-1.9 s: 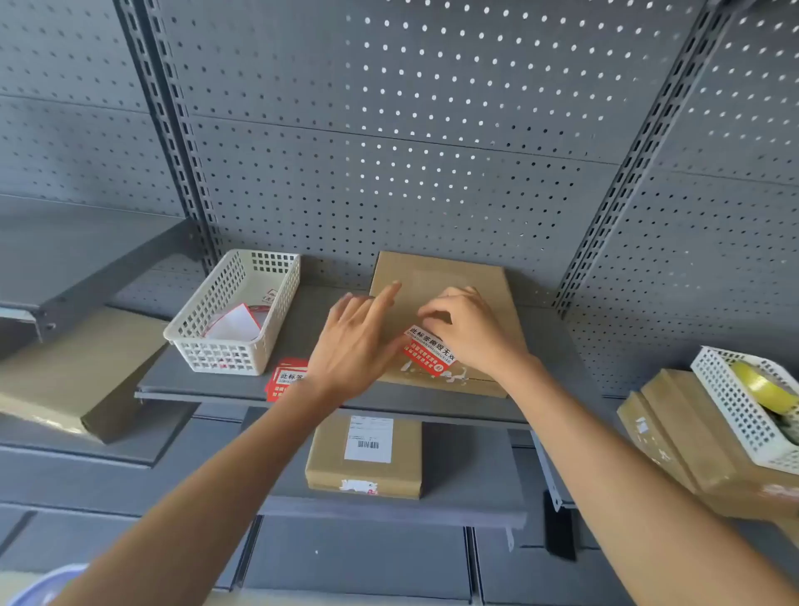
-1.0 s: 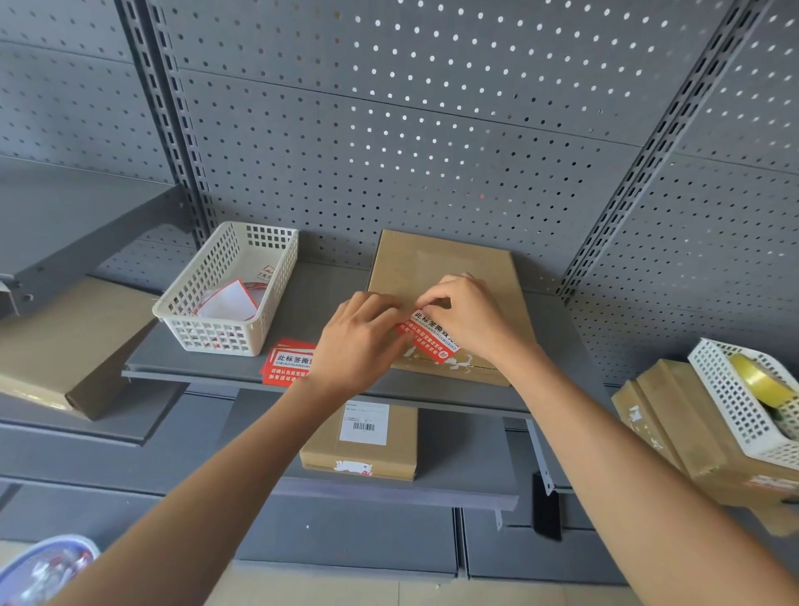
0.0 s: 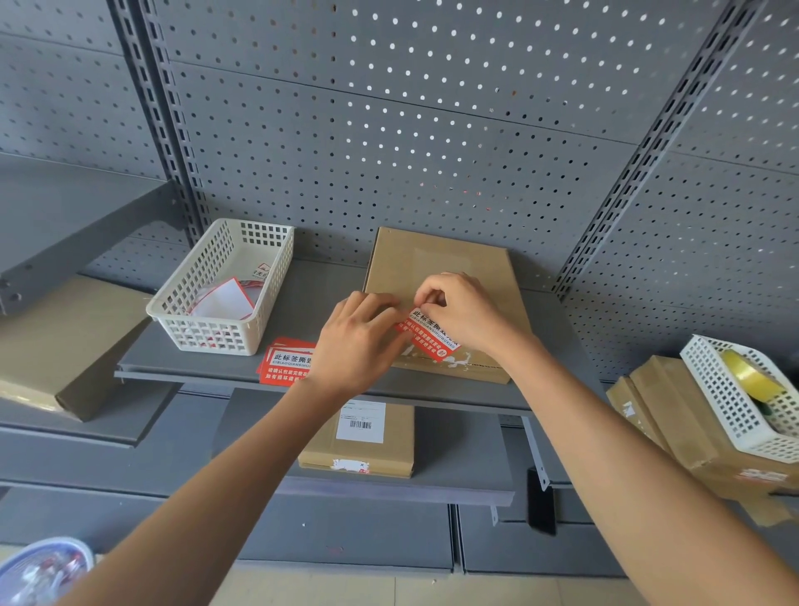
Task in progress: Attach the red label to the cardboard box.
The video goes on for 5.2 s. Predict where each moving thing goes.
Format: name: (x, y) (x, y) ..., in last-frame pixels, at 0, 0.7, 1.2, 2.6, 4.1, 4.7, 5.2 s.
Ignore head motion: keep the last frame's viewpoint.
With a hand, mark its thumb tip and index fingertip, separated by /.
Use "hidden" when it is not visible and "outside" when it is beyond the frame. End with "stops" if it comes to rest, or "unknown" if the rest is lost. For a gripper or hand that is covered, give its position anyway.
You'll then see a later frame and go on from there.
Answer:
left hand: (410, 332)/(399, 316) (410, 331)/(401, 316) (410, 312)/(405, 316) (415, 306)/(414, 307) (427, 311)/(415, 315) (423, 308)/(415, 318) (412, 319)/(409, 322)
right hand: (426, 306)/(417, 310) (418, 303)/(416, 308) (426, 296)/(418, 305) (443, 328)/(446, 327) (448, 331)/(452, 334) (454, 342)/(463, 340) (451, 339)/(455, 322)

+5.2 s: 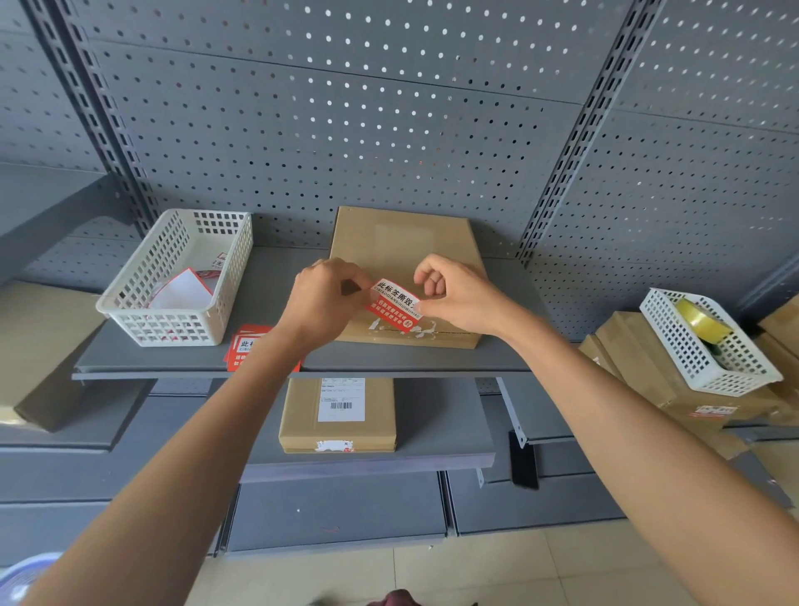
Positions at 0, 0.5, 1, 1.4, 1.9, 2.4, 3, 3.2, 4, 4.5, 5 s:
red and white label: (395, 306) (386, 308) (386, 311) (390, 313) (389, 308) (391, 316) (394, 317) (393, 313) (402, 322) stops
left hand: (375, 293)/(372, 296) (354, 309)/(353, 292) (349, 310)/(351, 306) (369, 316)/(357, 304) (372, 313)/(358, 310) (368, 313)/(365, 309) (372, 315)/(368, 308) (373, 316)/(368, 308) (394, 315)/(394, 314) (393, 312)/(391, 304) (392, 312)/(391, 302)
right hand: (416, 309)/(417, 292) (375, 293)/(376, 296) (366, 306)/(370, 292) (371, 311)/(369, 307) (394, 307)/(395, 304) (383, 310)/(388, 300) (386, 313)/(389, 310) (388, 315)/(390, 306) (407, 317)/(408, 316) (426, 314)/(429, 315) (426, 314)/(427, 294)

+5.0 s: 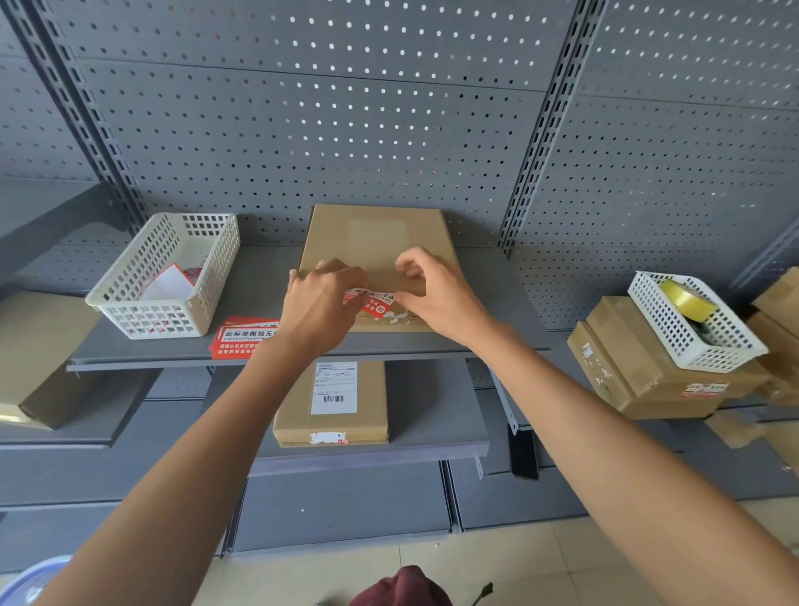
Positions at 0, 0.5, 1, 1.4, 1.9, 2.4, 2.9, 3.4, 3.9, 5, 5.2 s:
left hand: (365, 296)/(364, 287) (360, 296)/(363, 290) (358, 298)/(363, 296) (350, 304)/(347, 299) (349, 294)/(347, 286) (354, 302)/(347, 302) (356, 305)/(349, 305) (359, 304)/(349, 303) (359, 299)/(351, 295) (354, 290)/(354, 279) (356, 289)/(357, 284)
right hand: (398, 297)/(398, 277) (395, 306)/(402, 308) (376, 307)/(384, 303) (381, 305)/(385, 306) (378, 304)/(383, 305) (382, 303)/(385, 298) (370, 307)/(370, 301) (372, 309)/(371, 300) (384, 304)/(388, 302) (395, 304)/(399, 306) (398, 300)/(401, 303)

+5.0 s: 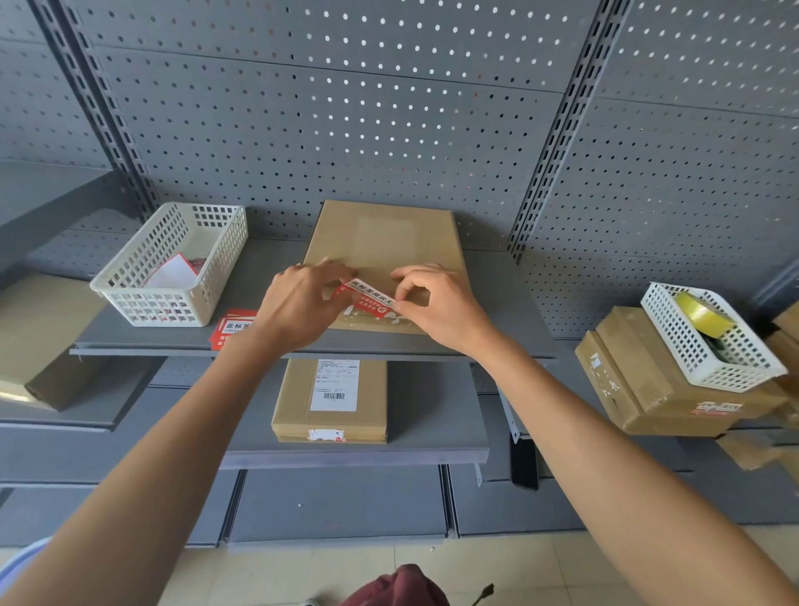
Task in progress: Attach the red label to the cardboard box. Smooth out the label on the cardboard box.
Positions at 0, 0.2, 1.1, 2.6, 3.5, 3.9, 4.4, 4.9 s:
red and white label: (370, 297) (369, 296) (373, 269) (385, 303) (399, 215) (391, 202) stops
large flat cardboard box: (387, 264) (387, 264) (387, 264) (384, 261) (395, 208) stops
left hand: (355, 288)/(356, 276) (357, 287)/(359, 282) (360, 271)/(361, 262) (361, 300)/(359, 302) (374, 204)/(373, 220) (361, 188)/(362, 214) (364, 187)/(364, 213) (364, 179)/(361, 199)
right hand: (397, 304)/(401, 307) (399, 300)/(402, 303) (417, 269)/(416, 269) (415, 302)/(413, 308) (435, 214)/(434, 231) (426, 196)/(425, 215) (421, 195)/(426, 213) (420, 191)/(425, 211)

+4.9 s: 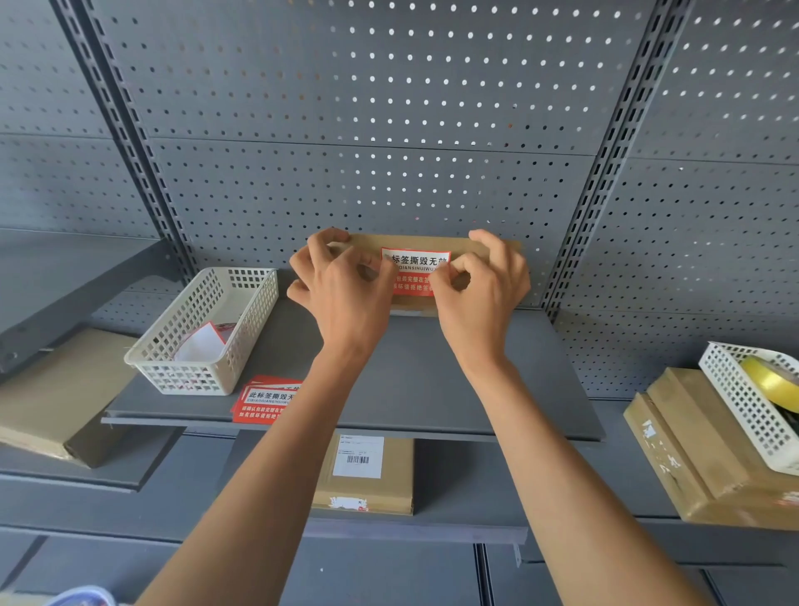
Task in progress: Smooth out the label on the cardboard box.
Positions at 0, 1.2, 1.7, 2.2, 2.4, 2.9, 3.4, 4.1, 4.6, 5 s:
left hand: (387, 256)/(384, 275) (386, 254)/(386, 270) (386, 255)/(384, 271) (387, 254)/(380, 274) (389, 256)/(381, 270) (405, 235)/(374, 253) (390, 242)/(372, 254) (374, 244)/(375, 256) (394, 247)/(372, 256) (384, 246)/(375, 254)
right hand: (445, 266)/(450, 286) (448, 265)/(452, 287) (446, 266)/(452, 288) (443, 267)/(457, 290) (443, 265)/(459, 272) (416, 244)/(450, 237) (423, 241)/(450, 239) (455, 250)/(449, 240) (443, 242)/(449, 240) (454, 249)/(449, 239)

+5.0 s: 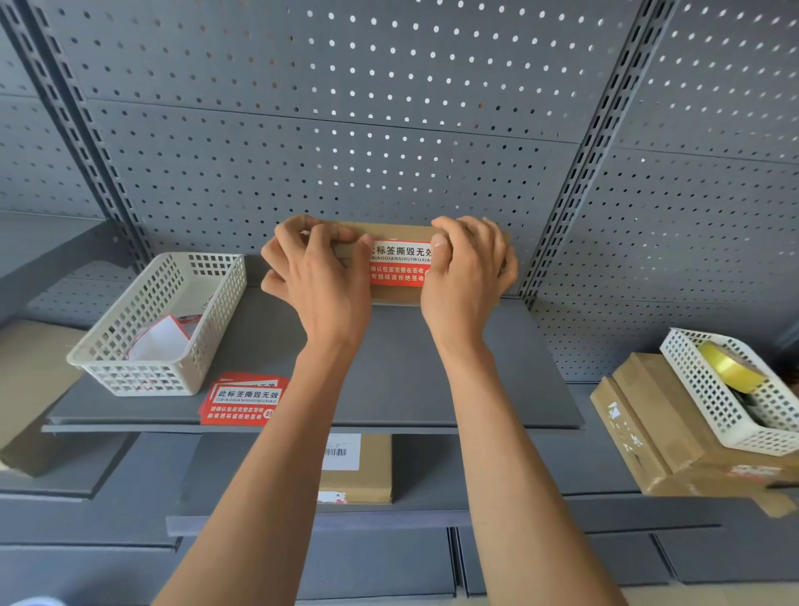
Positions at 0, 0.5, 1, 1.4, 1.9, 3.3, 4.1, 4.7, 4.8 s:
left hand: (369, 233)/(359, 242) (372, 240)/(359, 242) (391, 248)/(358, 243) (390, 256)/(357, 241) (384, 272)/(357, 241) (375, 282)/(358, 245) (410, 282)/(353, 246) (380, 284)/(357, 245) (374, 283)/(359, 244)
right hand: (443, 237)/(437, 226) (437, 244)/(438, 224) (407, 247)/(435, 225) (405, 256)/(436, 223) (406, 275)/(438, 222) (429, 296)/(433, 228) (405, 290)/(427, 228) (424, 293)/(427, 228) (431, 292)/(426, 227)

